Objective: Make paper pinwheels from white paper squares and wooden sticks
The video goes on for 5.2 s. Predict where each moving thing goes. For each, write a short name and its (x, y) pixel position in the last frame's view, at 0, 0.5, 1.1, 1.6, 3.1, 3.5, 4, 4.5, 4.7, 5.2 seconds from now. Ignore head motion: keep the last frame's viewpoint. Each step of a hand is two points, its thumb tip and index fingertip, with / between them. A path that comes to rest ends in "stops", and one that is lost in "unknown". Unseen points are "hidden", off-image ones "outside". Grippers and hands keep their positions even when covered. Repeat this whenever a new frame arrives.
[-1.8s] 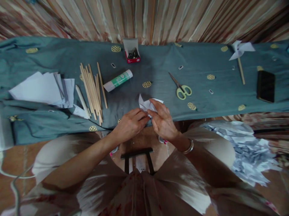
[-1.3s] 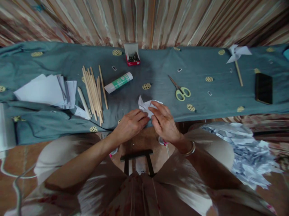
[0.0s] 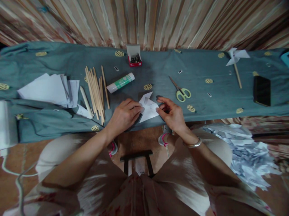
left hand: (141, 111)/(142, 110) (147, 121)/(146, 119) (145, 122)/(144, 123) (145, 122)/(144, 123) (145, 121)/(144, 121) (144, 121)/(143, 121) (144, 123)/(145, 123) (146, 124)/(149, 120) stops
right hand: (158, 109)/(157, 99) (157, 110)/(156, 101) (156, 118)/(147, 113) (152, 120)/(142, 114) (160, 118)/(155, 116) (157, 120)/(155, 117) (153, 116)/(152, 117) (150, 114)/(149, 115) stops

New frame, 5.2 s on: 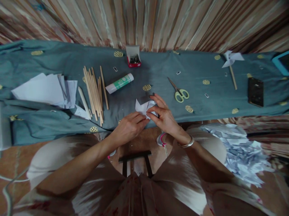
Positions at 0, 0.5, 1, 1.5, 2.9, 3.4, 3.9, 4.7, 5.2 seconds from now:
left hand: (145, 124)/(148, 123) (145, 123)/(149, 121) (146, 123)/(149, 120) (146, 124)/(148, 121) (145, 124)/(147, 121) (144, 122)/(146, 119) (146, 123)/(149, 122) (149, 123)/(160, 113) (159, 136)/(170, 131)
right hand: (148, 114)/(146, 115) (148, 114)/(145, 111) (152, 117)/(149, 114) (151, 119)/(148, 116) (150, 118)/(146, 116) (149, 118)/(144, 115) (184, 97)/(181, 89) unknown

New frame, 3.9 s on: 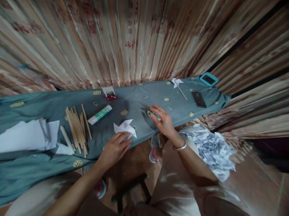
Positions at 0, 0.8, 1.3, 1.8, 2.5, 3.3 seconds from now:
black smartphone: (199, 99) hidden hidden (197, 103) (124, 118) (109, 129)
left hand: (129, 143)/(132, 141) (131, 142)/(136, 131) (141, 151)/(148, 144) (146, 151)/(152, 143) (112, 122)/(124, 113) (91, 121)/(109, 116)

